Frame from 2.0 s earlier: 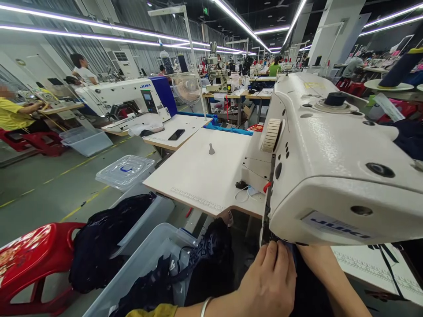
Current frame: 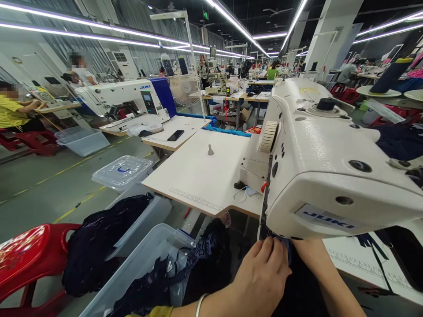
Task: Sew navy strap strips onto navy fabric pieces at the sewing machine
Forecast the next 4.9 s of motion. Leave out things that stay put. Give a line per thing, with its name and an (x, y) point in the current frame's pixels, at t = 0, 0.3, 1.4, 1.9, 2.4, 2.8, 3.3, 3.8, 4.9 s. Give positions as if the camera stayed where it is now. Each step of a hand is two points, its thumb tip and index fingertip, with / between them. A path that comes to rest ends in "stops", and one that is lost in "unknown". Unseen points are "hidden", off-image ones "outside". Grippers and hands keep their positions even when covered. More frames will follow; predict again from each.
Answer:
navy lace garment piece: (299, 284) (299, 282) (262, 250) (264, 267) (268, 292) (275, 301) (276, 309) outside (280, 300)
navy strap with metal slider: hidden hidden hidden hidden (282, 259) (283, 263) (278, 269) (287, 279) (291, 268)
right hand: (284, 226)/(277, 229) (283, 223)/(276, 226) (281, 219)/(272, 213) unknown

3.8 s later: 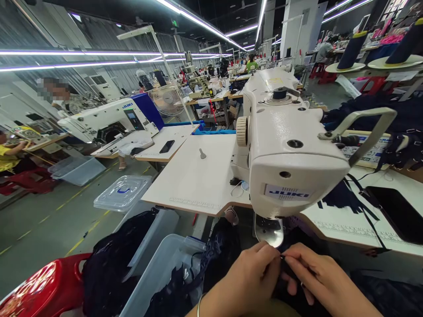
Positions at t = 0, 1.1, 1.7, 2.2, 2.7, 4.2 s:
navy lace garment piece: (281, 292) (279, 278) (286, 292) (281, 284) (271, 267) (288, 261)
navy strap with metal slider: (283, 257) (285, 247) (310, 269) (295, 249) (279, 229) (282, 226)
left hand: (275, 261)/(284, 272) (274, 257)/(267, 255) (281, 269)/(286, 268) (279, 259)/(274, 257) (257, 236)/(254, 228) (284, 259)/(283, 242)
right hand: (284, 258)/(283, 272) (297, 254)/(288, 256) (293, 264)/(295, 269) (285, 251)/(282, 250) (275, 230)/(282, 228) (283, 231)/(291, 240)

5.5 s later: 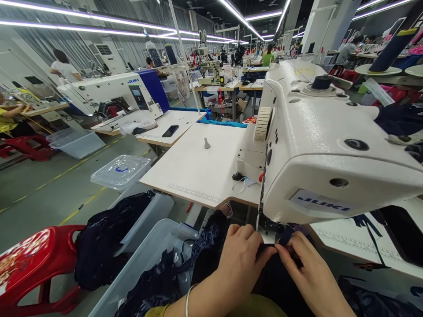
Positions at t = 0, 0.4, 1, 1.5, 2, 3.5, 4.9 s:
navy lace garment piece: (276, 277) (285, 268) (292, 267) (292, 265) (289, 263) (223, 240) (291, 287)
navy strap with metal slider: (284, 237) (278, 229) hidden hidden hidden hidden hidden
left hand: (273, 244)/(264, 247) (268, 253)/(283, 248) (277, 248)/(279, 229) (277, 249)/(279, 229) (276, 247)/(276, 227) (182, 213)/(181, 212) (285, 284)/(277, 278)
right hand: (279, 245)/(286, 256) (283, 227)/(281, 223) (282, 213)/(277, 213) (287, 213)/(278, 219) (280, 212)/(276, 204) unknown

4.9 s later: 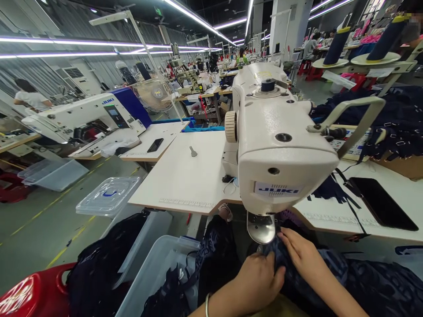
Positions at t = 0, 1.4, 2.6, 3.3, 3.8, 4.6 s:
navy lace garment piece: (288, 275) (275, 258) (278, 255) (277, 253) (274, 255) (276, 251)
left hand: (282, 274)/(275, 270) (261, 244)/(271, 231) (260, 235)/(264, 218) (263, 237)/(265, 219) (262, 245)/(266, 226) (266, 245)/(266, 223)
right hand: (279, 236)/(273, 237) (274, 220)/(271, 220) (271, 215)/(277, 225) (273, 213)/(275, 218) (270, 217)/(270, 214) (273, 214)/(270, 211)

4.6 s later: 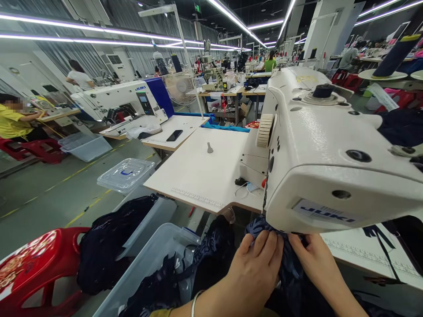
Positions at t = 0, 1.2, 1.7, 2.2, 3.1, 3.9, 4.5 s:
navy lace garment piece: (290, 271) hidden hidden (292, 280) (270, 246) (270, 251) (271, 254)
navy strap with metal slider: hidden hidden hidden hidden (346, 208) (353, 234) (356, 245)

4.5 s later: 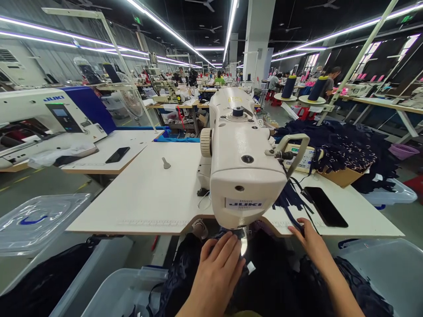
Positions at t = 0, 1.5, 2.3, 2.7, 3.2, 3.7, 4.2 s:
navy lace garment piece: (230, 257) (233, 264) (237, 278) (236, 272) (236, 274) (238, 273) (245, 270)
navy strap with metal slider: (294, 221) (286, 219) (255, 233) (250, 231) (249, 231) (249, 231) hidden
left hand: (243, 256)/(245, 243) (242, 256)/(245, 243) (231, 258)/(240, 246) (237, 261)/(244, 251) (236, 260)/(241, 250) (237, 262)/(243, 250) (243, 260)/(243, 243)
right hand: (293, 226)/(294, 223) (287, 228)/(291, 229) (254, 219)/(254, 228) (244, 228)/(245, 225) (242, 230)/(243, 224) (242, 230)/(242, 222) (243, 221)/(242, 220)

